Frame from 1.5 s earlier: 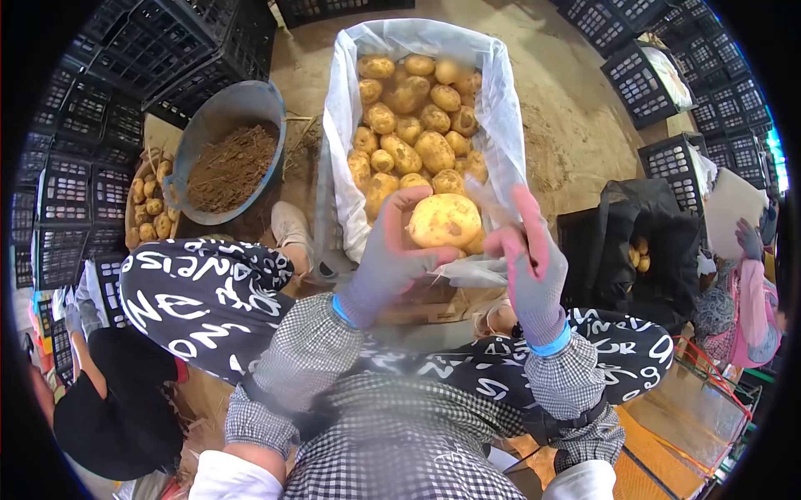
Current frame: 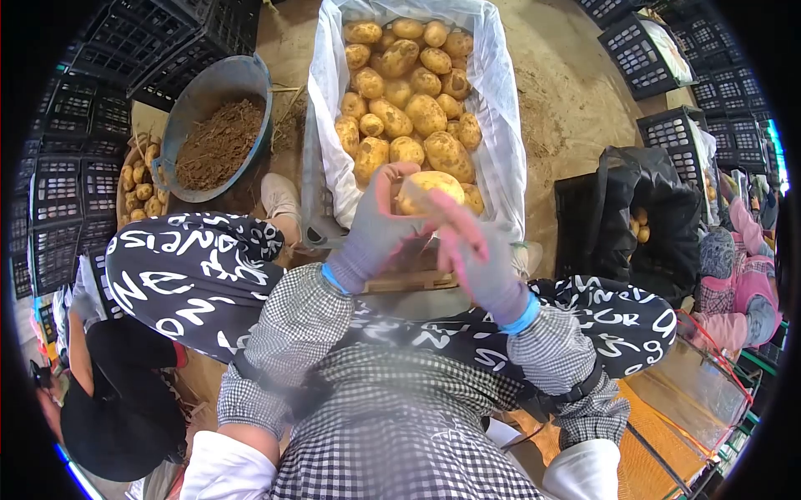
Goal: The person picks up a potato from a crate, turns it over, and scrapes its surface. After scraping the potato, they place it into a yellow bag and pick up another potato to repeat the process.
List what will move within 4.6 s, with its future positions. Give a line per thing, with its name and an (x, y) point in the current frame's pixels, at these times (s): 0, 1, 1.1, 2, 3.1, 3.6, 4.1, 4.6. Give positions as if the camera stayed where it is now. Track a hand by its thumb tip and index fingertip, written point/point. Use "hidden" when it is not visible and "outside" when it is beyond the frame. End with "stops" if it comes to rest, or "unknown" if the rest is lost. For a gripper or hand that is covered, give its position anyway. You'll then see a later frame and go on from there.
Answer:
small oval potato: (431, 194) (458, 200) (459, 197) (646, 226) hidden hidden hidden hidden
medium oval potato: (405, 151) (405, 151) (405, 151) (405, 151) (441, 208) (450, 204) (453, 206) (454, 200)
small knife with green cord: (432, 205) (491, 168) (474, 163) (627, 225) (485, 171) (480, 166) (485, 165) hidden
left hand: (440, 219)/(416, 169) (452, 215)/(445, 168) (454, 219)/(450, 167) (398, 133)/(394, 117) (458, 201)/(449, 179) (450, 194)/(446, 175) (449, 181)/(453, 175) (443, 170)/(449, 163)
right hand: (446, 230)/(433, 197) (488, 201)/(481, 176) (493, 202)/(474, 180) (639, 225)/(654, 217) (452, 241)/(472, 187) (453, 231)/(470, 180) (460, 231)/(474, 178) (465, 231)/(483, 177)

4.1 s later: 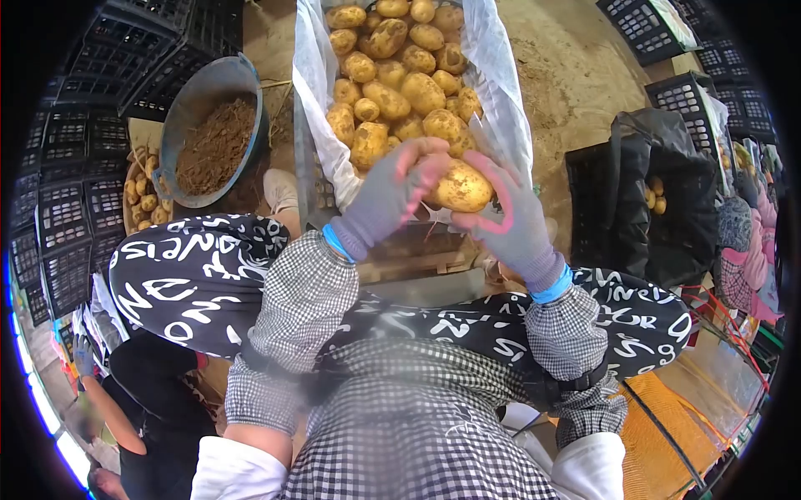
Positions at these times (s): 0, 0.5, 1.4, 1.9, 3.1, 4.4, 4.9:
medium oval potato: (457, 186) (458, 179) (467, 177) (461, 195) (447, 164) (444, 164) (443, 169)
small knife with green cord: (483, 140) hidden hidden hidden (438, 185) (442, 182) (459, 173)
left hand: (443, 161)/(449, 154) (435, 150)/(444, 142) (441, 156)/(452, 135) (434, 185)/(438, 155) (412, 144)/(437, 144) (416, 160)/(441, 165) (413, 142)/(450, 157)
right hand: (462, 214)/(472, 155) (467, 213)/(480, 154) (449, 210)/(479, 145) (468, 222)/(469, 155) (460, 210)/(444, 170) (469, 209)/(450, 170) (471, 207)/(458, 164)

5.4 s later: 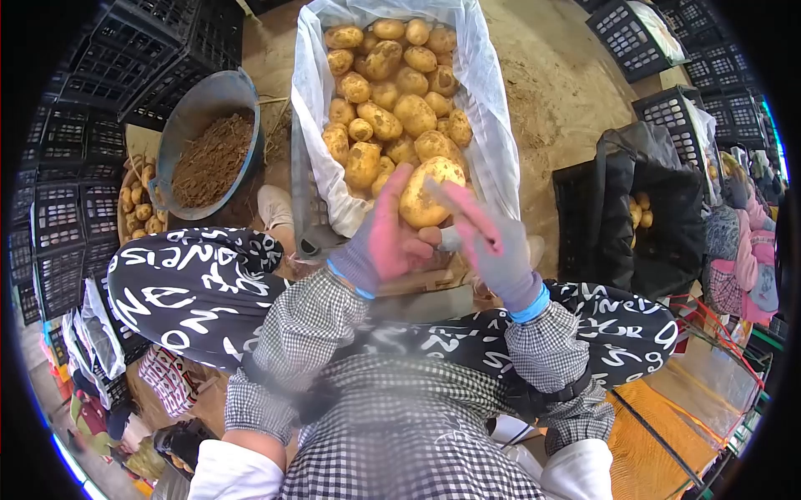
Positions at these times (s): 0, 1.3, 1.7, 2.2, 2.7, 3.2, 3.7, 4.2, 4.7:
medium oval potato: (432, 191) (445, 209) (451, 219) (443, 206) (438, 209) (441, 209) (439, 210) (454, 210) (469, 205)
small knife with green cord: (443, 197) hidden hidden (445, 216) (458, 201) (450, 213) (464, 197) (529, 161) (516, 171)
left hand: (400, 168)/(436, 187) (421, 182)/(466, 205) (435, 187)/(481, 213) (414, 177)/(456, 203) (413, 177)/(454, 205) (416, 177)/(459, 202) (416, 181)/(457, 202) (426, 174)/(477, 198) (474, 238)/(460, 163)
right hand: (461, 223)/(448, 185) (466, 205)/(477, 170) (491, 193)/(473, 185) (475, 228)/(460, 194) (471, 223)/(461, 191) (479, 227)/(463, 193) (476, 225)/(468, 187) (509, 201)/(504, 172) (484, 226)/(479, 184)

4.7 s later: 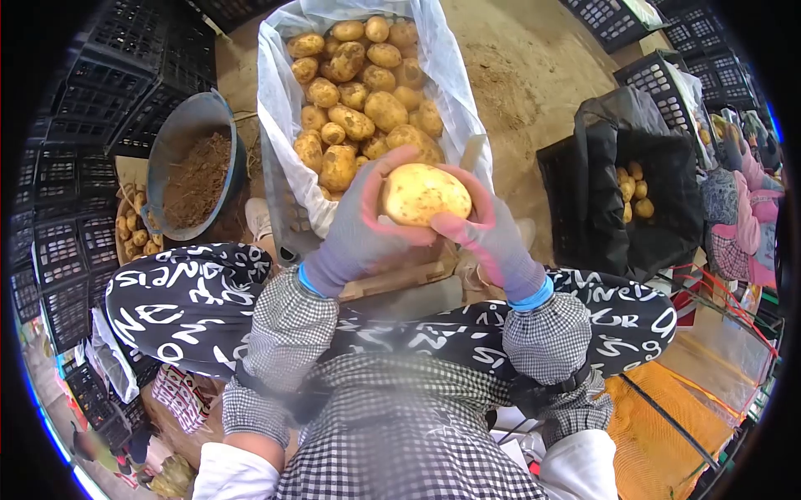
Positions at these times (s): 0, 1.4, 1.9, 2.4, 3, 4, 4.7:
large plump potato: (412, 141) (412, 141) (417, 150) (428, 113) hidden hidden hidden
large long potato: hidden hidden (402, 191) (402, 191) hidden (426, 179) (432, 192)
small knife with green cord: (472, 154) hidden (596, 138) hidden hidden hidden hidden
left hand: (433, 229)/(414, 154) (427, 206)/(401, 171) (426, 138)/(399, 133) (419, 120)/(409, 51) (410, 183)/(404, 162) (375, 157)/(400, 151) (383, 189)/(378, 153)
right hand: (440, 215)/(439, 173) (646, 177)/(637, 159) (582, 158)/(575, 134) (470, 134)/(425, 131) unknown

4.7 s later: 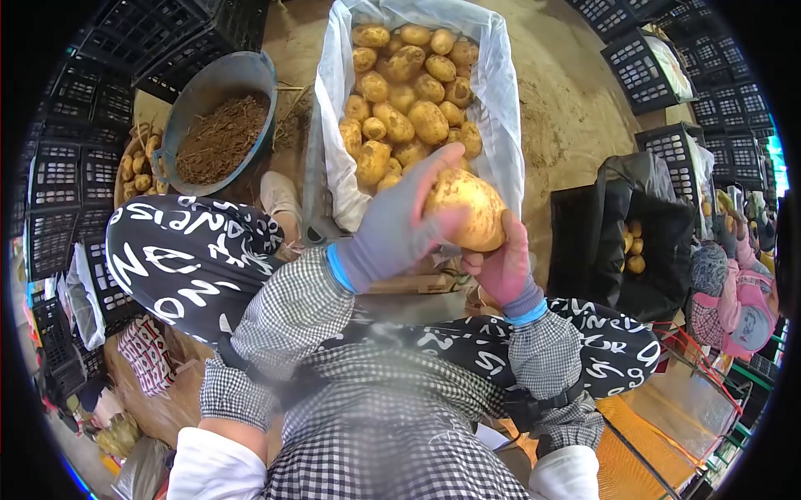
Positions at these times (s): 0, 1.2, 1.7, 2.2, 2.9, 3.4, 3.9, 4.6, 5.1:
large long potato: (466, 209) (480, 211) (476, 212) (472, 221) (453, 193) (449, 194) (455, 195) (457, 209) (504, 218)
small knife with green cord: hidden hidden hidden (538, 198) (526, 186) (498, 194) (492, 200) (543, 184) (546, 189)
left hand: (467, 199)/(457, 164) (475, 239)/(467, 160) (448, 191)/(449, 152) (466, 227)/(473, 183) (458, 225)/(442, 155) (456, 219)/(439, 161) (461, 222)/(446, 165) (461, 248)/(455, 172) (484, 259)/(488, 200)
right hand: (513, 206)/(469, 202) (520, 238)/(494, 190) (484, 254)/(502, 189) (472, 248)/(510, 195) (520, 222)/(530, 179) (502, 229)/(499, 184) (501, 231)/(500, 189) (520, 219)/(519, 189) (557, 217)/(515, 184)

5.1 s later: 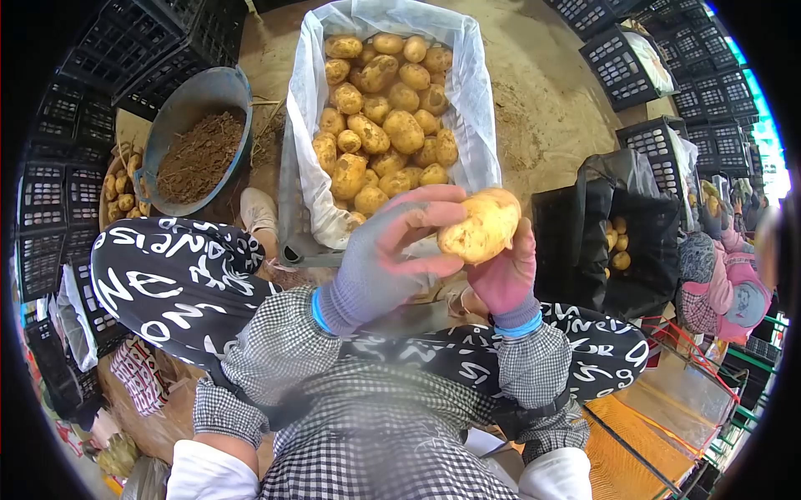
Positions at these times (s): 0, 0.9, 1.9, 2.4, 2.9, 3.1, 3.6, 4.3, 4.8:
large long potato: (481, 226) (447, 212) (440, 212) (454, 225) (35, 315) (121, 353) (161, 315) (159, 327) (199, 361)
small knife with green cord: (520, 197) (526, 207) (515, 195) hidden hidden hidden outside (71, 261) (192, 329)
yellow-green woven bag: hidden hidden hidden hidden (128, 293) (128, 293) (140, 301) (175, 339) (179, 360)
left hand: (454, 274)/(456, 215) (451, 262)/(419, 179) (442, 258)/(409, 184) (456, 272)/(434, 186) (66, 346)/(49, 298) (114, 357)/(109, 346) (161, 319)/(156, 313) (162, 333)/(151, 317) (198, 364)/(194, 356)
right hand: (531, 225)/(487, 194) (523, 246)/(530, 196) (512, 236)/(516, 197) (505, 223)/(478, 201) (533, 191)/(517, 167) (539, 193)/(530, 171) (186, 24)/outside (87, 282)/(85, 270) (193, 335)/(194, 326)

